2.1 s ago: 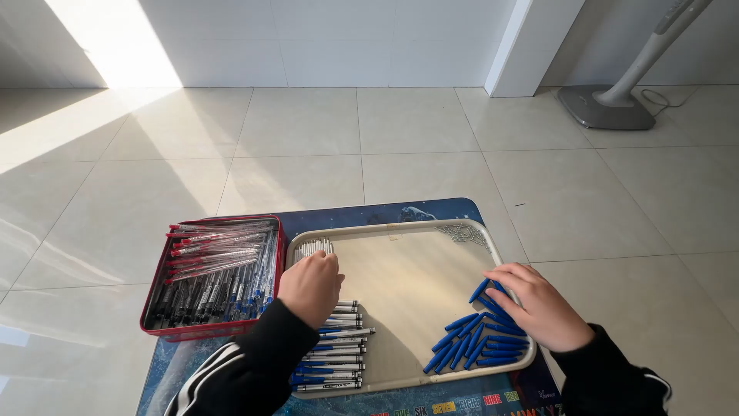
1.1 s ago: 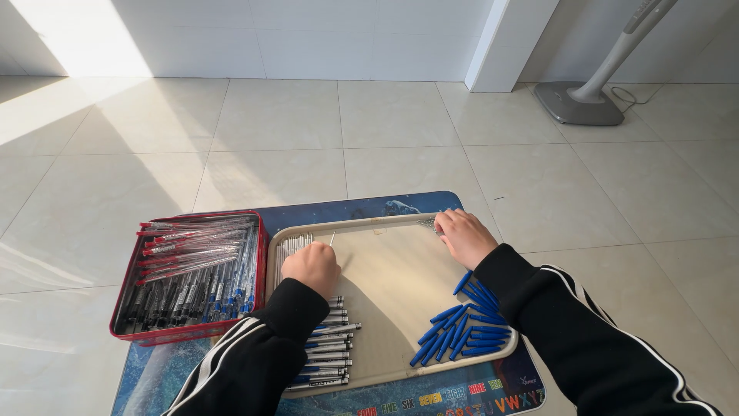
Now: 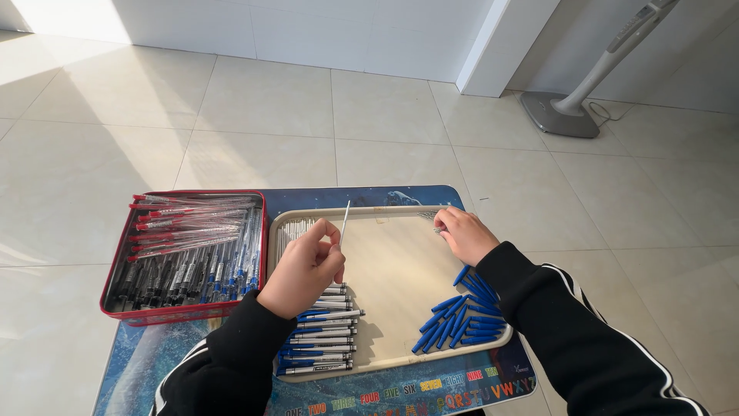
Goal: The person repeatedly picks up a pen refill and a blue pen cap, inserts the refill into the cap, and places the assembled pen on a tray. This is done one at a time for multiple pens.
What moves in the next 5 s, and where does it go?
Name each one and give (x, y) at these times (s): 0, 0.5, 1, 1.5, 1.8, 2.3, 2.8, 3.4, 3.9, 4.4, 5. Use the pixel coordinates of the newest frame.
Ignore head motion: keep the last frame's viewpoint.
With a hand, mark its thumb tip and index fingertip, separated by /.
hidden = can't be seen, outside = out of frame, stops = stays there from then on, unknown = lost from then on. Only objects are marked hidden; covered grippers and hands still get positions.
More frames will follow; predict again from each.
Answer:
white pen refill: (343, 231) (329, 235) (404, 296) (407, 294) (405, 294) (393, 281) (390, 276) (388, 277) (376, 284) (377, 257) (381, 265)
small metal spring: hidden hidden (425, 265) (424, 265) (419, 269) (406, 258) (399, 258) (402, 261) (388, 282) hidden hidden
blue pen cap: (461, 275) (461, 275) (461, 275) (461, 275) (461, 275) (461, 275) (452, 271) (437, 245) (414, 273) stops
left hand: (336, 253)/(342, 251) (337, 240)/(351, 254) (404, 313)/(422, 264) (407, 314)/(421, 263) (408, 311)/(420, 261) (394, 293)/(409, 246) (394, 291)/(401, 246) (387, 289)/(402, 258) (383, 284)/(386, 272) (355, 259)/(356, 251) (342, 278)/(340, 277)
right hand: (443, 233)/(437, 229) (440, 227)/(434, 222) (438, 265)/(429, 252) (433, 270)/(424, 257) (426, 274)/(419, 258) (493, 262)/(490, 257) (461, 268)/(455, 266) (434, 248)/(425, 248) (409, 277)/(401, 274) (407, 272)/(393, 267) (405, 273)/(394, 267)

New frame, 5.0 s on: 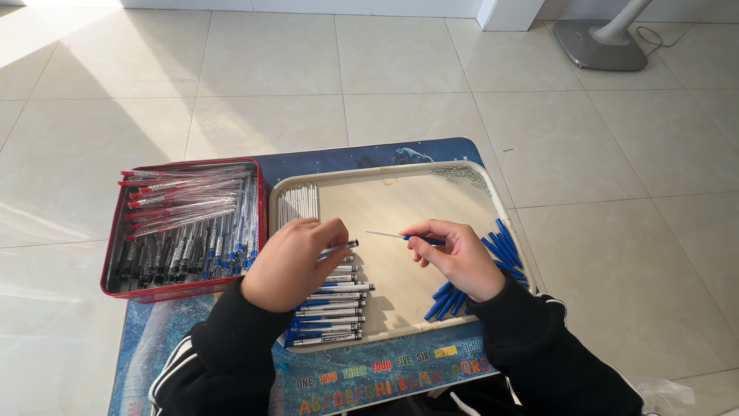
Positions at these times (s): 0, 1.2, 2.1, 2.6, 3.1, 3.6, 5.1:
blue pen cap: (424, 240) (410, 258) (407, 249) stops
white pen barrel with blue clip: (333, 248) (355, 261) (339, 252) (337, 253) (338, 254) (339, 254) (353, 240)
left hand: (343, 251)/(342, 250) (382, 263)/(386, 259) (376, 252)/(383, 248) (376, 251)/(381, 250) (383, 254)/(384, 258) (379, 250)/(379, 258) (306, 216)/(372, 230)
right hand: (413, 242)/(401, 236) (392, 267)/(388, 248) (401, 244)/(396, 251) (390, 261)/(390, 242) (396, 248)/(393, 261) (396, 252)/(387, 251) (398, 257)/(389, 246)

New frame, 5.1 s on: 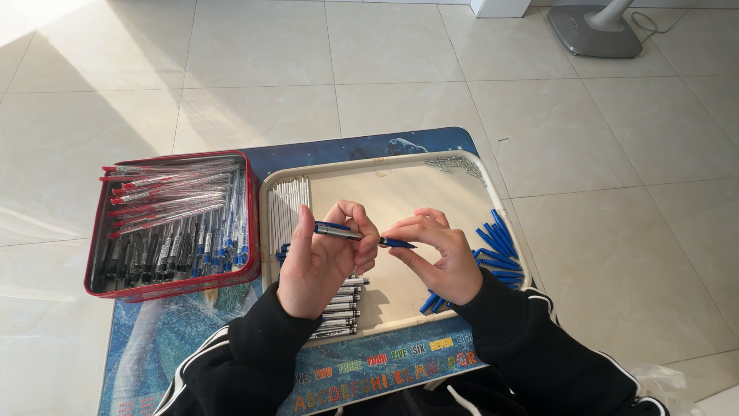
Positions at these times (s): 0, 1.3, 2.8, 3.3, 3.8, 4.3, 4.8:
blue pen cap: (398, 244) hidden (400, 165) stops
white pen barrel with blue clip: (346, 233) (364, 172) stops
white pen refill: hidden hidden (332, 208) (331, 185) (342, 193) (357, 218) (370, 223)
left hand: (297, 210)/(365, 223) (201, 178)/(267, 182) (325, 212)/(324, 217) (309, 207)/(322, 194) (318, 212)/(332, 201) (339, 218)/(347, 217) (351, 225)/(356, 227)
right hand: (393, 250)/(384, 239) (390, 172)/(387, 157) (337, 206)/(332, 203) (478, 172)/(472, 168) (487, 186)/(488, 187) (419, 219)/(411, 214) (409, 223)/(399, 218)

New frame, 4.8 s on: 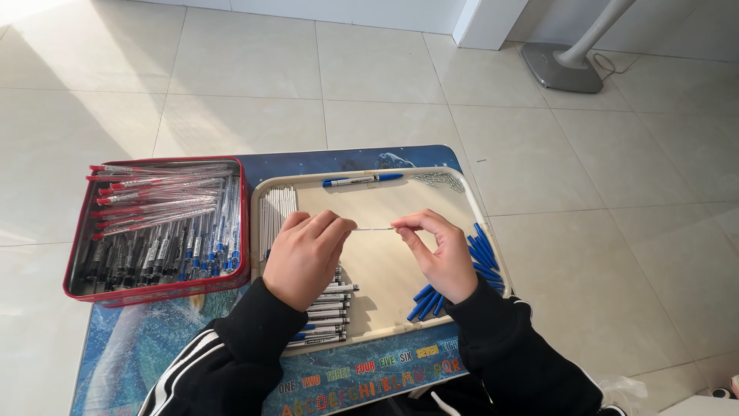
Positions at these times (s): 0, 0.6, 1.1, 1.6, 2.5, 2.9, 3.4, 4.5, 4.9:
white pen refill: (364, 229) (367, 246) (362, 240) (360, 238) (354, 234) (348, 234) (352, 235) hidden hidden
small metal spring: (395, 229) (380, 246) (376, 239) (373, 237) hidden hidden hidden hidden hidden
blue pen cap: hidden hidden (478, 228) (472, 219) (380, 233) (382, 231) (385, 229) (379, 242) (376, 246)
white pen barrel with blue clip: hidden hidden hidden hidden hidden hidden (325, 246) (341, 248) (335, 250)
left hand: (346, 230)/(350, 233) (360, 245)/(358, 249) (354, 239)/(351, 243) (351, 237)/(349, 241) (341, 236)/(344, 238) (327, 213)/(338, 196) (329, 251)/(328, 244) (352, 248)/(351, 248) (356, 247)/(358, 248)
right hand: (401, 230)/(392, 224) (380, 248)/(370, 243) (483, 232)/(481, 229) (474, 221)/(474, 218) (374, 238)/(368, 234) (377, 234)/(366, 231) (380, 234)/(371, 229) (366, 245)/(357, 240) (370, 238)/(370, 237)

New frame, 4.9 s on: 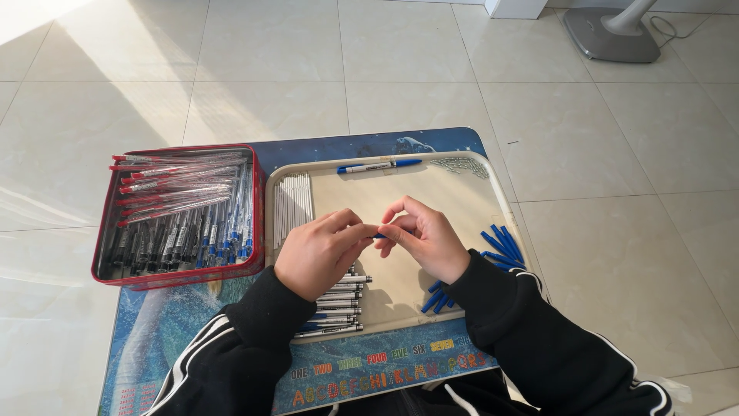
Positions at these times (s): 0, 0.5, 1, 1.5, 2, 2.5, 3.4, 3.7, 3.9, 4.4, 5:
blue pen cap: (387, 236) (388, 227) (389, 229) (386, 229) (388, 231) (396, 219) (395, 224) (396, 221) (393, 226) (407, 177) (404, 175)
white pen barrel with blue clip: (344, 239) (341, 234) (343, 235) (341, 235) (342, 237) (344, 225) (341, 219) (338, 216) (332, 221) (358, 185) (348, 179)
left hand: (366, 236)/(369, 238) (361, 231)/(367, 229) (363, 233)/(366, 231) (362, 232)/(363, 231) (363, 234)/(365, 232) (359, 223)/(338, 215) (287, 195)/(358, 224) (270, 198)/(360, 222) (285, 194)/(354, 225) (221, 188)/(279, 169) (215, 194)/(286, 184)
right hand: (380, 228)/(381, 226) (382, 229)/(376, 225) (378, 234)/(375, 220) (374, 239)/(370, 221) (373, 242)/(370, 220) (387, 224)/(381, 217) (384, 229)/(381, 217) (383, 229)/(382, 217) (380, 231)/(379, 220) (404, 180)/(402, 176) (391, 176)/(387, 174)

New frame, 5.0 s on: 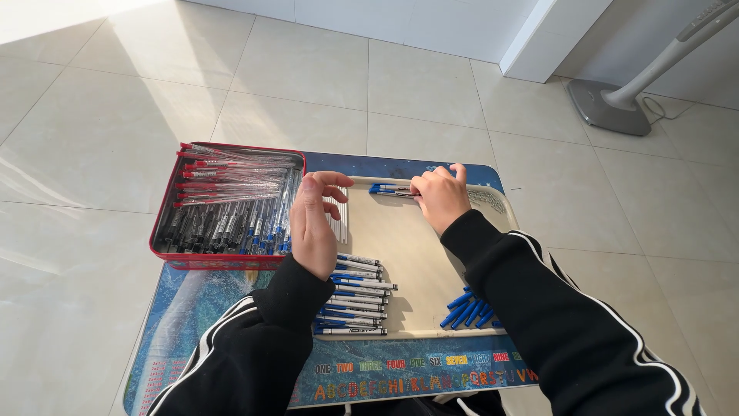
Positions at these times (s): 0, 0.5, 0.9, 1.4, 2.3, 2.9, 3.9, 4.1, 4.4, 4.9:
white pen refill: hidden hidden hidden hidden (358, 229) (411, 204) (395, 206) (401, 210) (404, 230) (408, 238)
small metal spring: hidden hidden hidden hidden hidden hidden hidden (445, 220) (436, 229) (428, 238)
left hand: (300, 182)/(351, 185) (301, 183)/(353, 193) (303, 182)/(353, 194) (303, 180)/(352, 195) (325, 181)/(354, 192) (386, 216)/(392, 223) (367, 218)/(379, 225) (381, 219)/(395, 215) (392, 227)/(395, 230) (397, 238)/(400, 240)
right hand: (419, 198)/(415, 196) (406, 193)/(409, 190) (360, 212)/(356, 212) (354, 215)/(345, 213) (377, 213)/(377, 215) (452, 201)/(444, 204) (489, 219)/(486, 224) (455, 228)/(443, 220) (444, 231)/(434, 226) (431, 242)/(422, 232)

